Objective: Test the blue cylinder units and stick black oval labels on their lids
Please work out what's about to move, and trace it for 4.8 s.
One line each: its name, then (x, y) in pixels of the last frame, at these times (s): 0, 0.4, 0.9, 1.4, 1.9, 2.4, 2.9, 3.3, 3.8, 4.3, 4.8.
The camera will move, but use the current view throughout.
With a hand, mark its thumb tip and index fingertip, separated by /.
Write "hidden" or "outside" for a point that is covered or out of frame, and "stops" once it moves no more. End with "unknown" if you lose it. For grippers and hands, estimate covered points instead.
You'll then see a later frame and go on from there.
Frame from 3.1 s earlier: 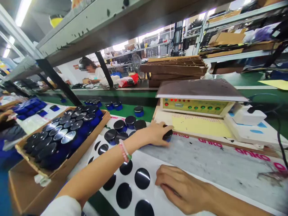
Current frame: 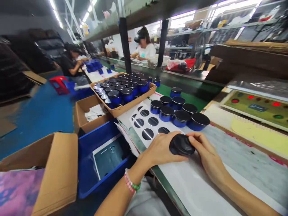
blue cylinder with black lid: (181, 146) (180, 143) (179, 114) (178, 90) stops
blue cylinder with black lid: (181, 118) (181, 118) (181, 118) (179, 120) (166, 131) (167, 130) (177, 139) (177, 137) (176, 136) (176, 135) (177, 134)
black oval label: (183, 144) (182, 141) (180, 111) (179, 88) stops
black oval label: (181, 148) (181, 148) (181, 148) (181, 148) (177, 146) (180, 146) (181, 132) (178, 132) stops
left hand: (187, 162)/(185, 133) (191, 146)/(198, 127) (206, 93)/(202, 89) (187, 126)/(187, 110) (169, 138)/(166, 121) (173, 137)/(168, 120) (181, 153)/(178, 127) (181, 151)/(179, 129) (181, 151)/(180, 128) (181, 150)/(180, 129) (179, 148)/(185, 128)
right hand: (190, 136)/(188, 137) (207, 136)/(202, 137) (194, 142)/(190, 146) (191, 167)/(180, 161) (178, 151)/(172, 145) (186, 149)/(181, 148) (184, 123)/(186, 133) (184, 124)/(185, 135) (182, 125)/(187, 136) (182, 129)/(186, 136) (183, 136)/(184, 126)

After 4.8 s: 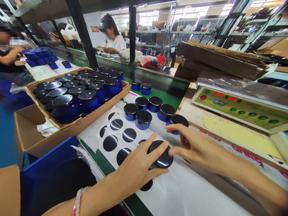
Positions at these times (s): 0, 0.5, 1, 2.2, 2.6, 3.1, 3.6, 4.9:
blue cylinder with black lid: (160, 155) (171, 94) (142, 87) stops
blue cylinder with black lid: (144, 120) (144, 119) (137, 132) (151, 156) (151, 156) (151, 156) (150, 156) (152, 92)
blue cylinder with black lid: (130, 112) (130, 112) (130, 112) (130, 112) (130, 112) (130, 112) (130, 112) (125, 119)
black oval label: (161, 154) (172, 91) (142, 84) stops
black oval label: (146, 184) (146, 184) (138, 177) (151, 154) (151, 155) (151, 154) (151, 156) (152, 89)
left hand: (164, 169)/(167, 141) (150, 124)/(141, 111) (138, 131)/(134, 124) (155, 173)/(155, 143) (155, 172)/(154, 145) (155, 172)/(154, 145) (152, 174)/(161, 146) (125, 118)/(120, 109)
right hand: (167, 152)/(165, 135) (166, 96)/(168, 86) (144, 187)/(135, 177) (155, 142)/(159, 150) (153, 142)/(160, 149) (153, 140)/(161, 149) (161, 158)/(155, 127) (141, 144)/(134, 144)

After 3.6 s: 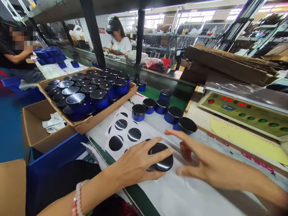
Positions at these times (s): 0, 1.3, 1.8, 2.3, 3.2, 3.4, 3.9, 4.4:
blue cylinder with black lid: (160, 157) (163, 94) stops
blue cylinder with black lid: (139, 112) (134, 119) (157, 147) (159, 148) (159, 149) (160, 148) (161, 152) (162, 152)
black oval label: (162, 157) (164, 91) stops
black oval label: hidden (147, 145) (170, 140) (160, 146) (160, 147) (161, 147) (162, 151) (164, 151)
left hand: (162, 175)/(171, 147) (135, 118)/(129, 110) (162, 162)/(157, 131) (162, 162)/(159, 136) (162, 163)/(161, 136) (162, 164)/(163, 135) (158, 164)/(157, 132) (157, 161)/(156, 131)
right hand: (172, 159)/(165, 129) (150, 145)/(144, 145) (177, 130)/(183, 140) (165, 136)/(172, 145) (164, 138)/(170, 144) (166, 141)/(164, 133) (166, 166)/(158, 132) (165, 167)/(153, 141)

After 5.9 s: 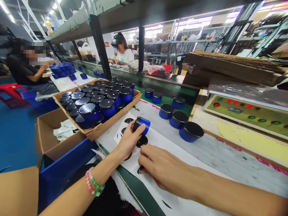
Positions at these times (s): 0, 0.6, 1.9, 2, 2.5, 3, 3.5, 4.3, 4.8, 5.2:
blue cylinder with black lid: (141, 126) (165, 155) (164, 155) (164, 155) (164, 156) (166, 157) (168, 156) (166, 97) stops
blue cylinder with black lid: (191, 131) (191, 131) (191, 131) (191, 131) (191, 131) (191, 131) (191, 131) (191, 131) (148, 135) (135, 130)
black oval label: (142, 170) (175, 147) (165, 150) (165, 151) (165, 152) (168, 154) (170, 155) (179, 101) stops
black oval label: (142, 142) (142, 142) (142, 142) (142, 142) (142, 142) (142, 142) (142, 142) (142, 142) (142, 142) (149, 147)
left hand: (145, 124)/(142, 121) (170, 172)/(164, 142) (172, 172)/(165, 142) (172, 171)/(165, 142) (170, 171)/(166, 144) (170, 170)/(167, 145) (168, 170)/(165, 138) (174, 178)/(172, 142) (159, 145)/(147, 121) (136, 126)/(134, 123)
right hand: (149, 168)/(145, 173) (178, 145)/(180, 151) (170, 145)/(177, 155) (170, 145)/(177, 155) (171, 145)/(178, 156) (173, 147)/(180, 156) (172, 177)/(163, 140) (184, 112)/(190, 111) (168, 150)/(162, 135) (150, 153)/(142, 146)

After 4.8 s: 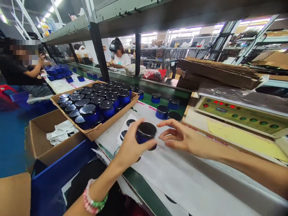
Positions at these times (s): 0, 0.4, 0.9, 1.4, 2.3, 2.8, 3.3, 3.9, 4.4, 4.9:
blue cylinder with black lid: (146, 133) (133, 129) (158, 148) (160, 149) (160, 149) (160, 149) (163, 151) (181, 102) (172, 104) (172, 104)
black oval label: (153, 146) (148, 143) (176, 132) (161, 144) (161, 146) (161, 146) (163, 149) (183, 100) (173, 101) (173, 101)
black oval label: (133, 151) (133, 151) (133, 151) (133, 151) (133, 151) (133, 151) (133, 151) (133, 151) (133, 151) (143, 162)
left hand: (157, 140)/(145, 119) (135, 124)/(133, 122) (161, 156)/(152, 129) (164, 160)/(156, 130) (164, 160)/(158, 133) (165, 161)/(159, 134) (164, 160)/(161, 132) (138, 142)/(142, 132) (129, 140)/(138, 133) (135, 136)/(143, 132)
right hand: (164, 144)/(159, 131) (148, 149)/(141, 143) (182, 129)/(184, 133) (165, 134)/(167, 143) (163, 135)/(168, 143) (165, 139)/(168, 144) (169, 132)/(170, 143) (173, 109)/(177, 97) (143, 130)/(141, 129) (152, 159)/(146, 167)

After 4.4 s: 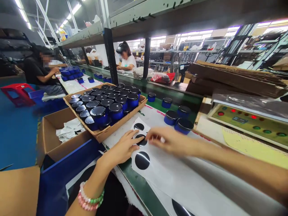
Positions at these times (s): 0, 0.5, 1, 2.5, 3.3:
blue cylinder with black lid: (184, 126) (184, 126) hidden (171, 164) (173, 163)
black oval label: (142, 160) (153, 172) (212, 148) (173, 161) (175, 162)
left hand: (137, 146)/(146, 139) (144, 141)/(151, 138) (196, 157)/(197, 137) (178, 180)/(172, 151) (176, 179)/(171, 149)
right hand: (153, 137)/(150, 135) (163, 170)/(157, 179) (223, 149)/(220, 150) (177, 149)/(184, 160) (179, 154)/(189, 160)

